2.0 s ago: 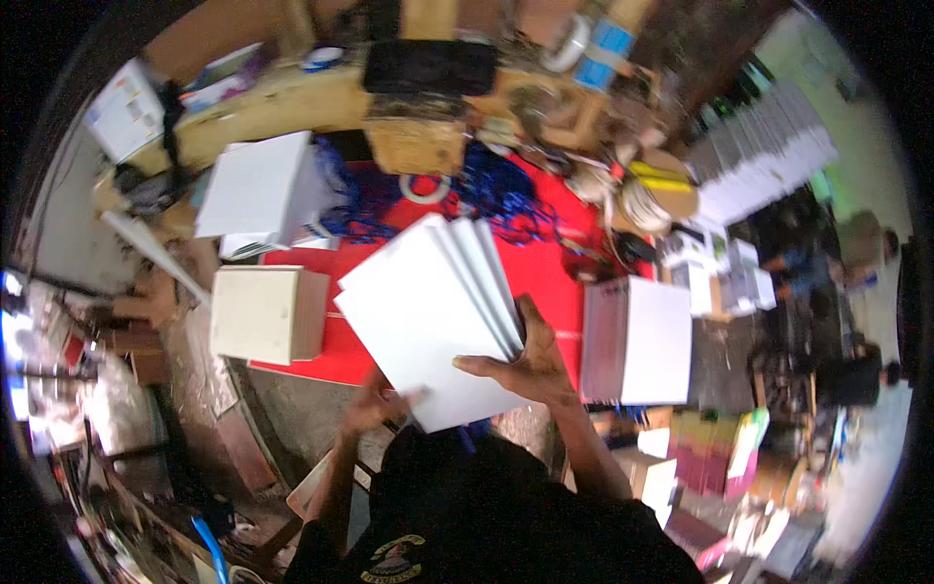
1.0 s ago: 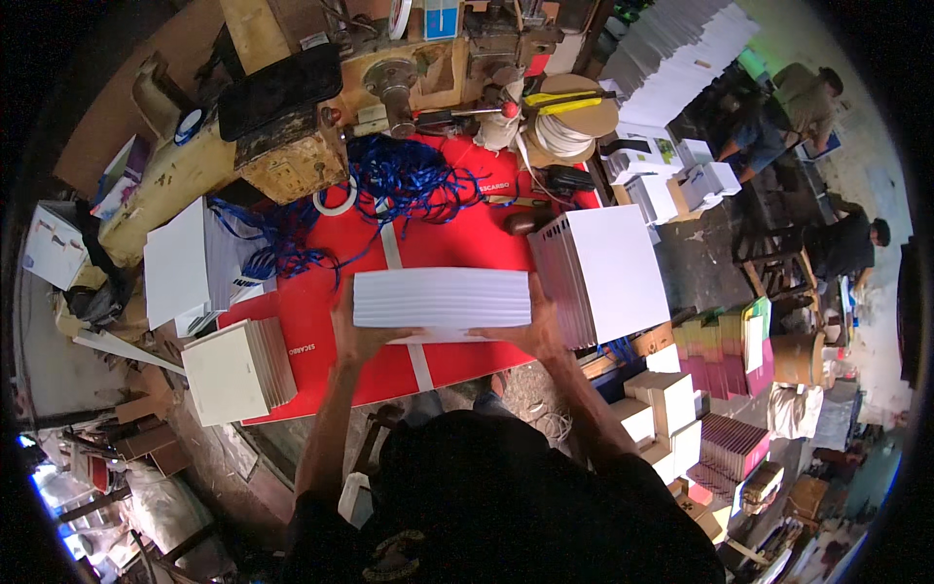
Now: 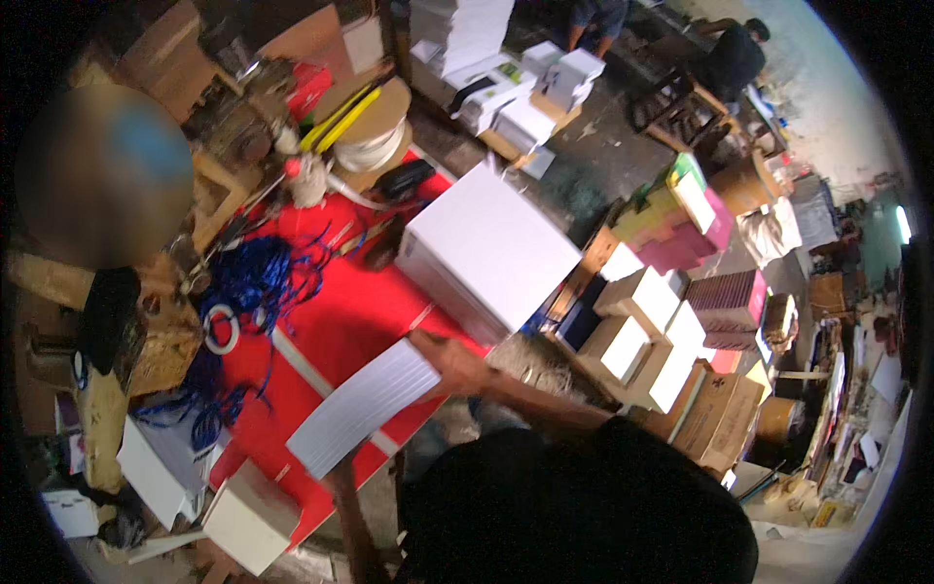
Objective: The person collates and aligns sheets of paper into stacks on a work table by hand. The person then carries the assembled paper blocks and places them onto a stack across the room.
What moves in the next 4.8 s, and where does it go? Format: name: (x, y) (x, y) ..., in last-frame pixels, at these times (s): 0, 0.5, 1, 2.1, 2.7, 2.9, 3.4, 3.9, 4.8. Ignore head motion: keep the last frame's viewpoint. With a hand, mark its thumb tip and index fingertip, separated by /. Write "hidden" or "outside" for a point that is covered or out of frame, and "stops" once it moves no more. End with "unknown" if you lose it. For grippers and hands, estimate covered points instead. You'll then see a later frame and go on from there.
stack of white paper blocks: (362, 404) (527, 281) (528, 228) (503, 249) stops
stack of white paper blocks: (152, 470) (152, 470) (152, 470) (168, 453) (243, 485) (288, 432) (385, 388) (392, 391) (384, 410)
left hand: (360, 426)/(330, 415) (475, 294)/(452, 279) (466, 274)/(433, 270) (161, 463)/(162, 452) (274, 519)/(258, 496) (345, 483)/(325, 453) (518, 411)/(517, 396) (405, 407)/(357, 411) (413, 344)/(361, 328)
right hand: (428, 394)/(424, 334) (551, 226)/(558, 198) (578, 152)/(567, 135) (197, 467)/(213, 416) (317, 454)/(301, 391) (361, 361)/(351, 325) (370, 327)/(372, 319) (325, 338)/(305, 317) (320, 357)/(315, 361)

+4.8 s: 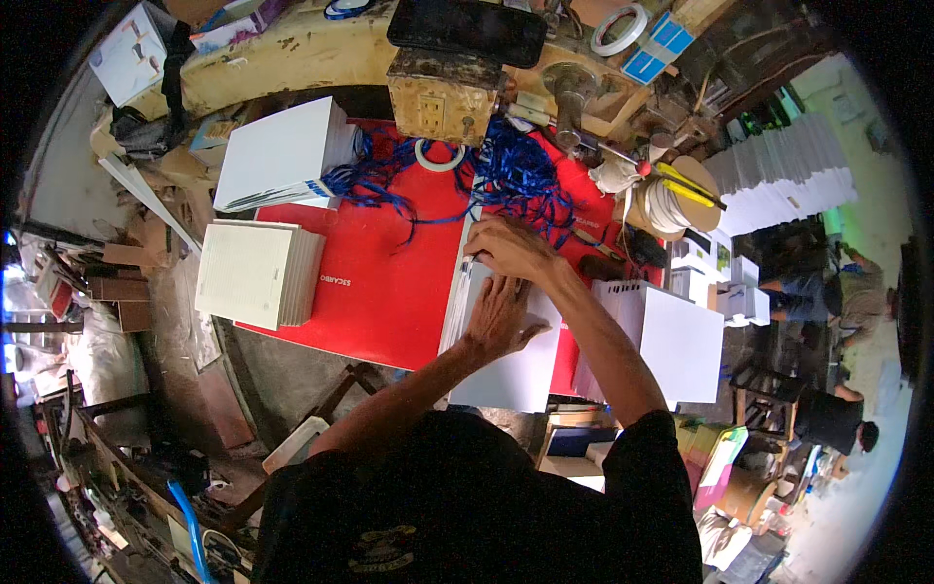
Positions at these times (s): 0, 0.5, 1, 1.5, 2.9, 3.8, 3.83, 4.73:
white paper booklet: (505, 347) (505, 347) (509, 339) (490, 347) (363, 319) (363, 319) (363, 319) hidden
white paper booklet: hidden hidden hidden hidden (501, 341) (495, 340) (495, 341) (362, 315)
left hand: (545, 327)/(530, 278) (547, 329)/(531, 275) (538, 324)/(520, 285) (480, 291)/(467, 264) (530, 324)/(524, 280) (481, 277)/(481, 261) (487, 278)/(488, 262) (338, 318)/(319, 300)
right hand: (480, 256)/(470, 253) (545, 220)/(534, 215) (489, 251)/(473, 239) (535, 349)/(531, 342) (490, 256)/(480, 255) (514, 397)/(513, 391) (501, 412)/(500, 405) (486, 255)/(487, 241)

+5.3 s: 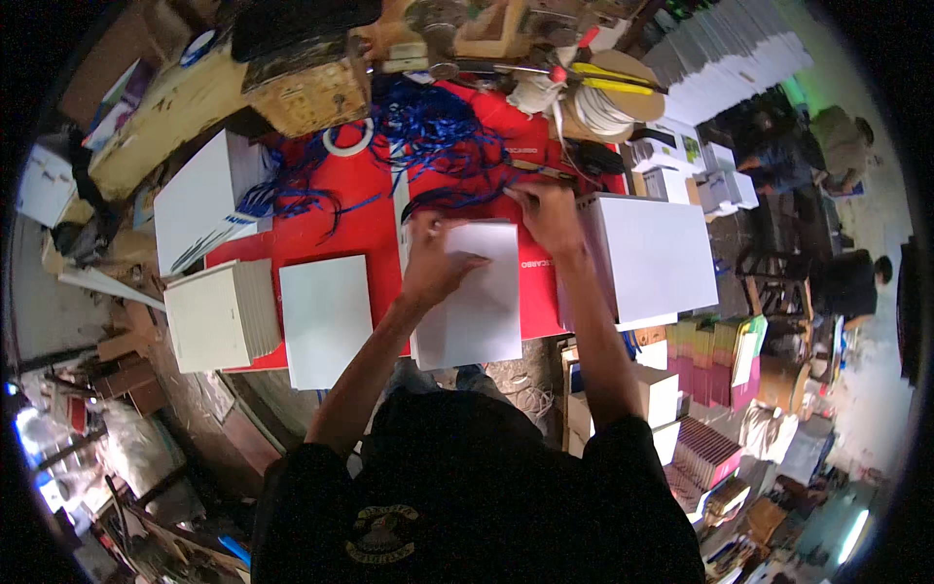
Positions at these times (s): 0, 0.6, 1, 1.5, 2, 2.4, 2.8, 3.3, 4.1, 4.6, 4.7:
white paper booklet: (467, 295) (463, 303) (365, 326) (329, 324) (329, 324) (329, 324) (329, 324) hidden hidden hidden hidden
white paper booklet: hidden hidden (460, 290) (460, 290) (463, 295) (458, 302) (457, 293) (329, 338) (321, 335) stops
left hand: (483, 260)/(459, 223) (466, 257)/(445, 227) (331, 324)/(313, 311) (482, 263)/(452, 223) (458, 249)/(456, 243) (425, 234)/(415, 225) (418, 270)/(387, 252) (298, 339)/(273, 319) (471, 281)/(453, 243) (476, 260)/(462, 233) (462, 256)/(443, 234)
right hand: (515, 196)/(513, 190) (500, 349)/(513, 323) (449, 313)/(447, 287) (440, 195)/(431, 191) (519, 201)/(519, 196) (483, 365)/(483, 356) (501, 324)/(516, 295) (411, 210)/(404, 194) (413, 203)/(394, 205) (477, 175)/(468, 175) (511, 221)/(509, 217)

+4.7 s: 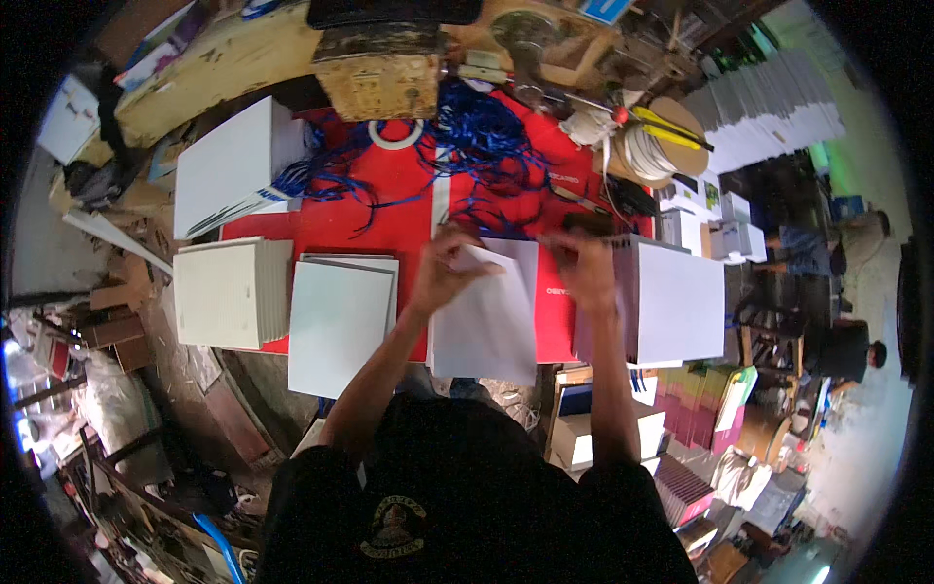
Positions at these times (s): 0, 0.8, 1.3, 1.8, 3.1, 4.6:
white paper booklet: (483, 312) (450, 320) (342, 325) (338, 307) (338, 307) hidden
white paper booklet: hidden (493, 310) (493, 310) (493, 310) (471, 318) (325, 307)
left hand: (496, 272)/(481, 247) (408, 316)/(393, 305) (356, 383)/(369, 340) (513, 299)/(493, 238) (437, 307)/(427, 297) (465, 282)/(438, 250)
right hand: (549, 246)/(547, 242) (481, 366)/(489, 344) (455, 213)/(445, 209) (492, 195)/(480, 191) (497, 358)/(510, 336) (501, 357)/(517, 330)

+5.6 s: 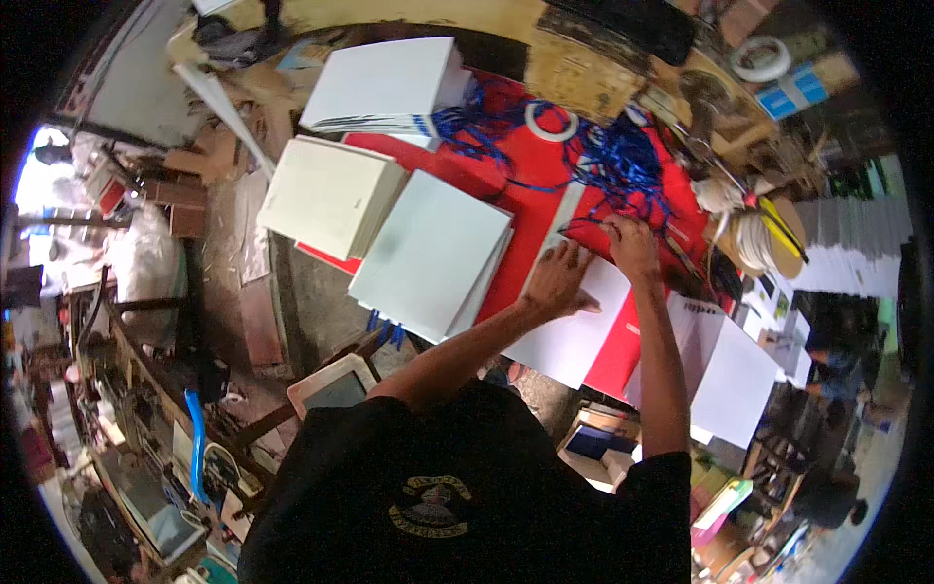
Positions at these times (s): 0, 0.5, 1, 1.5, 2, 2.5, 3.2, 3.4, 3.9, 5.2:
stack of white paper blocks: hidden hidden hidden hidden hidden hidden hidden hidden (417, 252) (445, 269)
white paper booklet: (566, 317) (547, 317) (562, 310) (429, 256) (445, 251) (445, 251) (445, 251) (445, 251) hidden hidden
white paper booklet: hidden hidden hidden (552, 310) (552, 310) (527, 302) (538, 307) (447, 270) (403, 246) hidden
left hand: (595, 309)/(586, 251) (560, 267)/(548, 239) (542, 295)/(531, 268) (391, 214)/(383, 192) (577, 318)/(606, 256) (543, 264)/(546, 239) (535, 300)/(520, 281) (416, 262)/(412, 239) (347, 280)/(347, 263) (404, 289)/(404, 287)
right hand: (605, 221)/(604, 222) (573, 367)/(572, 362) (581, 357)/(597, 351) (620, 239)/(630, 231) (634, 249)/(633, 245) (581, 338)/(581, 335) (568, 352)/(587, 338) (484, 320)/(482, 312) (437, 291)/(470, 285) (469, 283)/(483, 276)

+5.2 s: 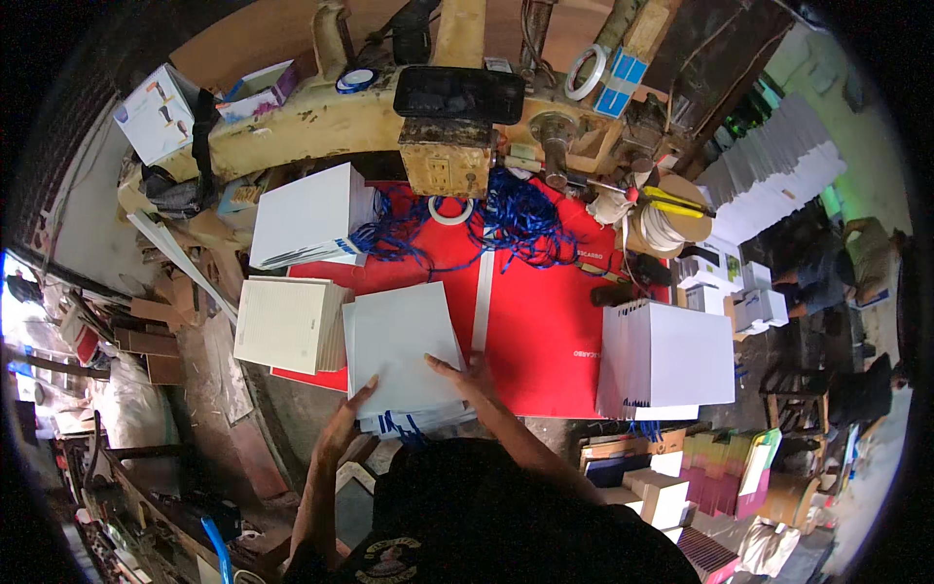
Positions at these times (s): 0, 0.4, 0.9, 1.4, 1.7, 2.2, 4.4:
stack of white paper blocks: (404, 358) (422, 339) (491, 338) (502, 349) (487, 357) (491, 355) (694, 343)
left hand: (373, 382)/(376, 383) (410, 400)/(407, 387) (451, 351)/(450, 276) (447, 327)/(458, 302) (432, 330)/(436, 290) (398, 317)/(424, 315) (647, 308)/(641, 323)
right hand: (427, 363)/(439, 355) (448, 375)/(460, 344) (542, 391)/(553, 334) (526, 395)/(564, 355) (543, 405)/(574, 364) (530, 388)/(603, 344) (769, 370)/(745, 368)

